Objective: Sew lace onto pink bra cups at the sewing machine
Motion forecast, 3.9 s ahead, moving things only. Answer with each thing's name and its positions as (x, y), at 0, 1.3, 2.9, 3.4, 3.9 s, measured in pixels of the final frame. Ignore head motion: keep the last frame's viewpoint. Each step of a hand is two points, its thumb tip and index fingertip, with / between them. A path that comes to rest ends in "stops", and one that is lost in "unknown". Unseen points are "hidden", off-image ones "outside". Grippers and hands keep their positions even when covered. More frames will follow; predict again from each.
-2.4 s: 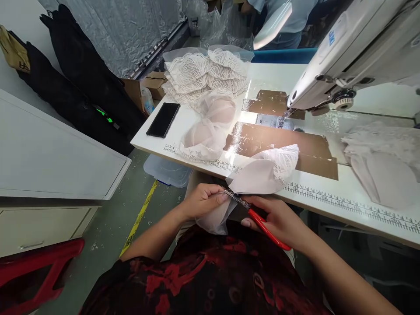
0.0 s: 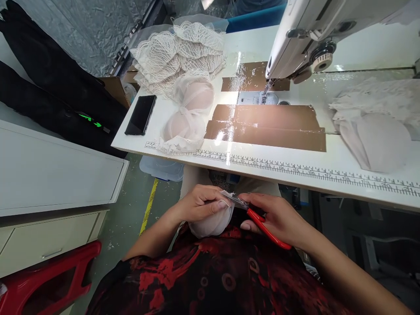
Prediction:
red-handled scissors: (256, 218) (286, 227) (277, 212) (268, 212) (260, 211)
pair of pink lace bra cups: (212, 220) (375, 203) (383, 129) stops
right hand: (243, 226)/(236, 206) (271, 218)/(267, 217) (271, 236)/(252, 214) unknown

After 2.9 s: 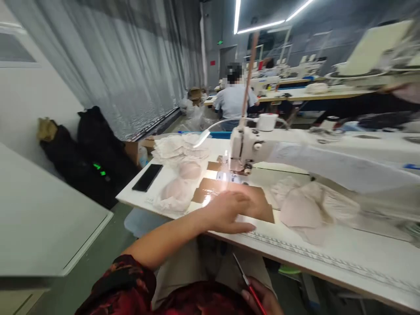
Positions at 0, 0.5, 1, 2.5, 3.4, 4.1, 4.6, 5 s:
red-handled scissors: (251, 289) (244, 288) (237, 288) (253, 297) (220, 278) (216, 275) (216, 273) (222, 271)
pair of pink lace bra cups: (181, 184) (179, 184) hidden (200, 226) (201, 239) (200, 242) stops
left hand: (255, 230)/(257, 209) (178, 186)/(173, 184) unknown

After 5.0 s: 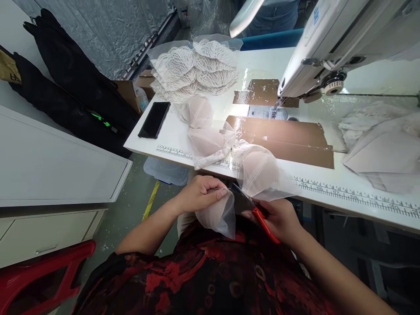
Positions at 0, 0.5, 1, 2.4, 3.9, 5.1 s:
red-handled scissors: (259, 215) (279, 215) (310, 224) (268, 213) (282, 248) (277, 233)
pair of pink lace bra cups: (236, 191) (250, 177) (271, 180) (239, 211) (227, 223) (238, 221)
left hand: (228, 193)/(227, 197) (234, 200)/(236, 199) (271, 184)/(265, 187) (242, 223)/(245, 227) (229, 219)/(238, 220) (244, 219)/(250, 217)
right hand: (245, 212)/(249, 209) (267, 215)/(262, 197) (292, 211)/(296, 202) (246, 211)/(243, 185) (267, 254)/(252, 227) (261, 232)/(255, 224)

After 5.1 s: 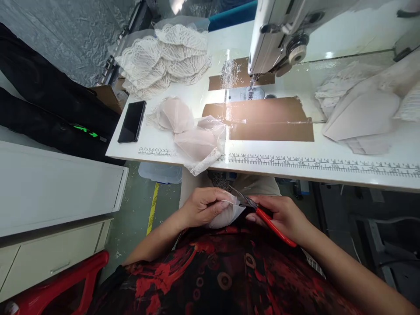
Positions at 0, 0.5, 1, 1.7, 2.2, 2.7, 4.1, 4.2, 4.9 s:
red-handled scissors: (264, 216) (289, 224) (288, 212) (274, 209) (264, 210) (262, 210) (260, 205) stops
pair of pink lace bra cups: (224, 212) (347, 215) (381, 95) (392, 96) stops
pair of pink lace bra cups: (200, 143) (200, 143) (200, 143) (200, 143) (201, 145) (169, 95) (177, 127) (177, 127) (144, 62)
pink lace bra cup piece: (173, 115) (173, 115) (173, 115) (173, 115) (176, 118) hidden hidden hidden (168, 102)
left hand: (228, 209)/(234, 205) (342, 228)/(342, 237) outside (397, 155)/(381, 126) (182, 134)/(179, 140) (141, 50)/(154, 66) (171, 132)/(163, 126) (172, 131)/(162, 127) outside
right hand: (248, 218)/(244, 211) (267, 210)/(260, 208) (278, 212)/(269, 209) (258, 213)/(253, 203) (252, 212)/(246, 203) (249, 211)/(246, 204) (250, 209)/(245, 201) stops

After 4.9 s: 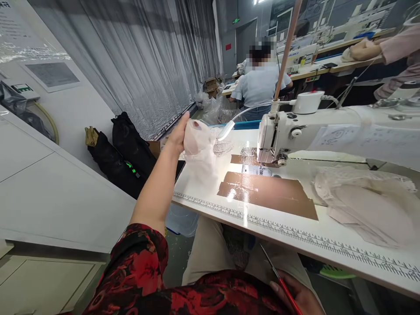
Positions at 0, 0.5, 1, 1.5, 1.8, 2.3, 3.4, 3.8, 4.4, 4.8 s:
red-handled scissors: (282, 283) (283, 284) (284, 287) (284, 287) (275, 288) (273, 281) (273, 278) (273, 279) (293, 298) (269, 274)
pair of pink lace bra cups: (200, 149) (185, 172) (201, 195) (200, 200) (204, 195) (205, 186) (172, 156) (185, 197) (247, 226) (247, 229)
left hand: (193, 116)/(199, 129) (179, 134)/(181, 139) (203, 179)/(200, 179) (204, 182)/(198, 183) (207, 172)/(202, 176) (208, 189)/(200, 183) (156, 134)/(162, 131) (195, 165)/(201, 162) (239, 231)/(233, 241) (236, 236)/(233, 246)
right hand: (270, 287)/(265, 276) (270, 287)/(265, 274) (270, 288)/(265, 274) (269, 289)/(269, 278) (261, 290)/(257, 273) (258, 281)/(253, 266) (260, 280)/(258, 267) (257, 278)/(256, 268) (273, 289)/(264, 266) (254, 271)/(244, 250)

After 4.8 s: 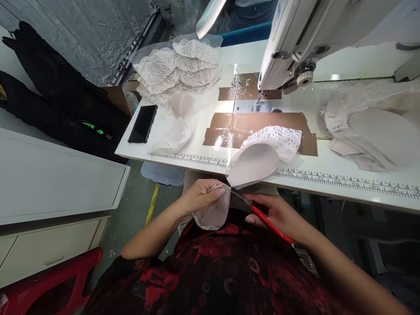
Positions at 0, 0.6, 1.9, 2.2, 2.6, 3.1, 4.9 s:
red-handled scissors: (261, 215) (256, 213) (282, 225) (286, 234) (282, 228) (268, 226) (282, 219)
pair of pink lace bra cups: (238, 178) (238, 176) (254, 173) (225, 210) (217, 212) (217, 216) hidden
left hand: (227, 189)/(223, 197) (227, 191)/(222, 199) (233, 170)/(240, 172) (236, 195)/(240, 199) (229, 200)/(237, 201) (231, 208)/(242, 210) unknown
right hand: (246, 217)/(235, 197) (240, 213)/(234, 201) (265, 225)/(255, 210) (264, 229)/(255, 214) (263, 226)/(254, 214) (253, 230)/(245, 213) (271, 214)/(268, 215)

